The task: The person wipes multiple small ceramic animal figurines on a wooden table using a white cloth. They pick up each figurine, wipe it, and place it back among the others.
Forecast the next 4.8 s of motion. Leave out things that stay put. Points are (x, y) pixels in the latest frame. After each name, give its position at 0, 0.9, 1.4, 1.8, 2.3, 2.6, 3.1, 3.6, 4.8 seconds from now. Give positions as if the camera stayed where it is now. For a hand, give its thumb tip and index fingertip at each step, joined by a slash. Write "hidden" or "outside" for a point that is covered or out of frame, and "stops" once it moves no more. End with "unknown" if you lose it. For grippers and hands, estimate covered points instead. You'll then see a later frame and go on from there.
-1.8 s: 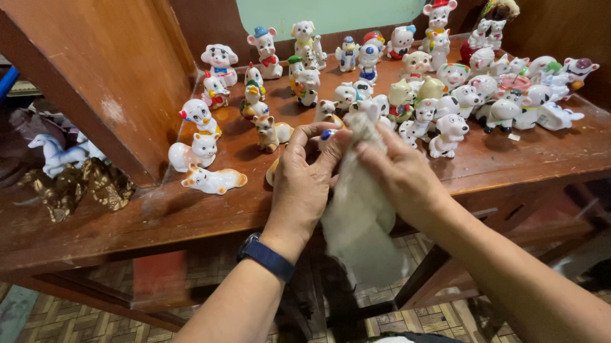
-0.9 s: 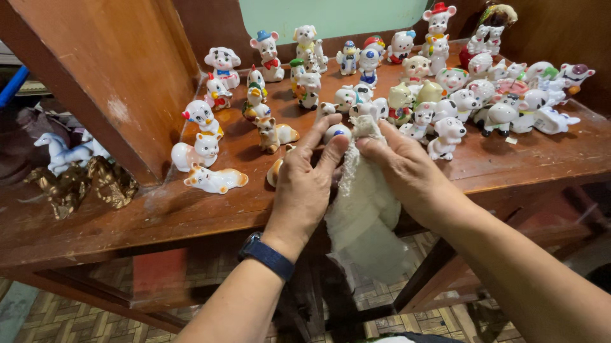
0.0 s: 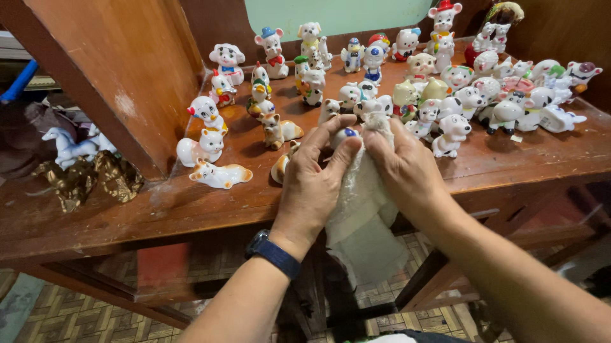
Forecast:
white cloth: (365, 210) (367, 201) (372, 206) (370, 206) (381, 205) (385, 177) (374, 195) (362, 193) (372, 187)
white figurine with blue cap and collar: (347, 137) (340, 145) (348, 140) (351, 145) (345, 136) (334, 135) (335, 139) (328, 128) (326, 127)
left hand: (360, 142)/(353, 121) (362, 144)/(354, 123) (359, 143)/(349, 125) (366, 152)/(358, 134) (344, 135)/(333, 118) (349, 140)/(337, 123) (350, 144)/(349, 126) (331, 134)/(325, 117) (338, 138)/(321, 109)
right hand: (372, 134)/(371, 139) (376, 127)/(358, 133) (379, 139)/(366, 130) (391, 118)/(372, 141) (385, 122)/(366, 147) (392, 122)/(379, 105) (371, 125)/(352, 132) (379, 135)/(363, 141) (377, 122)/(364, 112)

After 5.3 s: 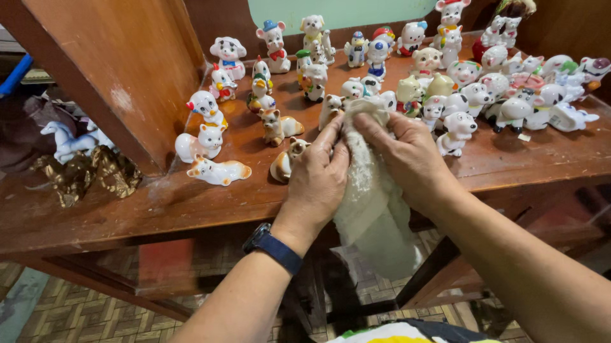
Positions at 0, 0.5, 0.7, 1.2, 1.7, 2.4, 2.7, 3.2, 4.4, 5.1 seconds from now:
white cloth: (372, 195) (378, 185) (382, 185) (374, 193) (369, 198) (375, 203) (370, 199) (372, 201) (378, 211) (374, 197)
left hand: (346, 140)/(343, 115) (364, 133)/(361, 130) (376, 141)/(369, 136) (350, 137)/(348, 119) (327, 136)/(317, 108) (338, 147)/(320, 100) (321, 141)/(300, 100) (326, 112)/(299, 90) (344, 126)/(314, 96) (344, 124)/(348, 123)
right hand: (364, 120)/(349, 125) (409, 100)/(391, 108) (407, 99)/(386, 107) (364, 127)/(350, 117) (348, 143)/(337, 128) (352, 134)/(339, 129) (354, 141)/(342, 130) (356, 140)/(344, 138) (347, 130)/(333, 134) (383, 109)/(370, 120)

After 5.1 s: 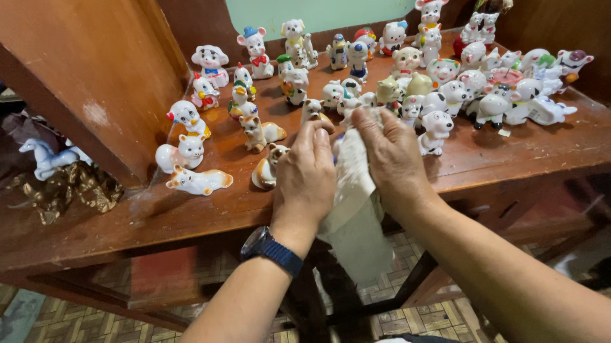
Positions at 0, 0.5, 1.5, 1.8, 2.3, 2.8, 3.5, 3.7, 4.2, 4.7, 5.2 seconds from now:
white cloth: (355, 200) (352, 200) (357, 174) (362, 163) (346, 133) (357, 157) (348, 165) (349, 164) (350, 168) (345, 158) (344, 158)
white figurine with blue cap and collar: (336, 145) (329, 141) (322, 85) (324, 71) (327, 67) (322, 27) (332, 64) (330, 64) (335, 67) (336, 67) (330, 53)
left hand: (322, 128)/(328, 127) (305, 128)/(317, 122) (330, 83)/(338, 80) (324, 59)/(341, 74) (308, 43)/(328, 50) (323, 10)/outside (327, 59)/(335, 45) (325, 58)/(334, 48) (337, 62)/(335, 48) (339, 61)/(331, 55) (331, 54)/(331, 36)
right hand: (360, 112)/(348, 122) (351, 113)/(341, 135) (363, 88)/(338, 106) (353, 111)/(338, 105) (339, 73)/(338, 90) (351, 95)/(348, 96) (353, 109)/(353, 101) (352, 113)/(350, 106) (356, 117)/(351, 105) (335, 102)/(354, 96) (341, 106)/(359, 90)

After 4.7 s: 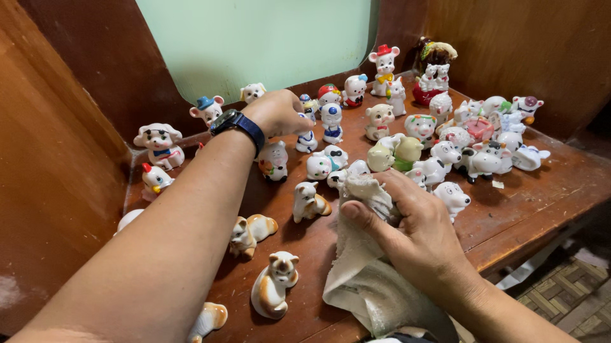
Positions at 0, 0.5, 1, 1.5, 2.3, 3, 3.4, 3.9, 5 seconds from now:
white figurine with blue cap and collar: (305, 132) (300, 123) (341, 145) (339, 169) (340, 176) (344, 164) (324, 141) (342, 152) (298, 111)
left hand: (309, 128)/(296, 120) (302, 125)/(297, 104) (315, 132)/(348, 141) (316, 152)/(347, 173) (317, 157)/(347, 180) (321, 141)/(337, 169) (311, 125)/(329, 148) (319, 137)/(341, 154) (307, 101)/(295, 89)
right hand: (347, 207)/(359, 190) (353, 209)/(366, 183) (376, 153)/(365, 132) (353, 166)/(348, 144) (374, 149)/(364, 148) (367, 148)/(348, 152) (371, 152)/(362, 146) (337, 159)/(343, 132) (337, 209)/(334, 211)

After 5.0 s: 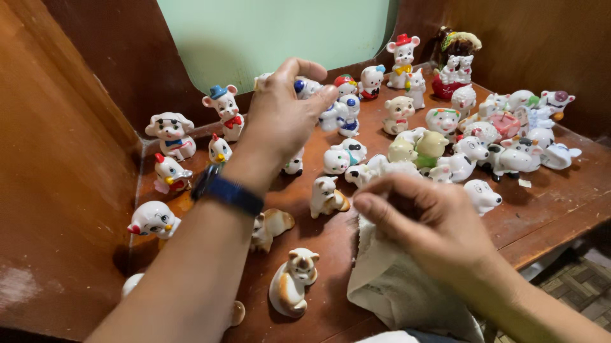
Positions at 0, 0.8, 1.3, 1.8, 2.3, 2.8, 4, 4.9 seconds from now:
white cloth: (391, 278) (403, 281) (405, 287) (406, 289) (411, 284) (409, 283) (498, 309) outside
white figurine with blue cap and collar: (320, 101) (324, 124) (318, 126) stops
left hand: (334, 90)/(320, 77) (325, 133)/(320, 102) (319, 139)/(314, 109) (316, 78)/(318, 68) (328, 101)/(321, 92) (328, 102)/(322, 91) (378, 101)/(372, 97) outside
right hand: (365, 206)/(359, 208) (363, 213)/(355, 216) (358, 214)/(352, 217) (359, 214)/(354, 215) (360, 214)/(356, 213) (361, 213)/(356, 214) (446, 216)/(431, 198) outside/(591, 90)

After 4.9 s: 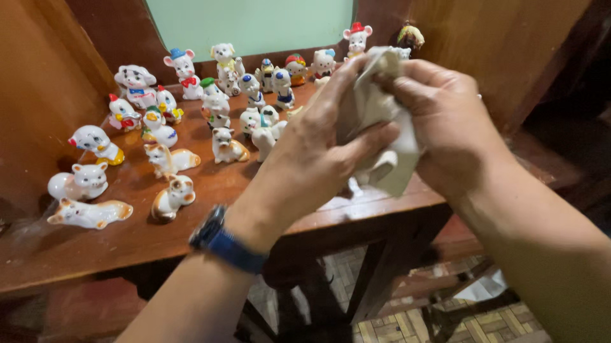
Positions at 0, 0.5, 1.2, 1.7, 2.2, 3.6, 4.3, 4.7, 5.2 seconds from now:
white cloth: (384, 119) (259, 105) (281, 156) (294, 150) (299, 159) stops
mouse figurine with red hat: (356, 40) (356, 40) (356, 40) (354, 45) (356, 39) (363, 40) (367, 35) stops
left hand: (396, 133)/(374, 54) (247, 90)/(235, 53) (256, 141)/(274, 119) (271, 132)/(283, 114) (271, 147)/(287, 129) (273, 150)/(284, 133) (278, 143)/(288, 130) stops
right hand: (393, 68)/(370, 65) (367, 48)/(363, 48) (369, 50)/(378, 37) (349, 48)/(360, 24) (352, 39)/(362, 24) (358, 42)/(367, 9) (327, 65)/(325, 50) (333, 63)/(329, 50) (314, 56)/(313, 37)

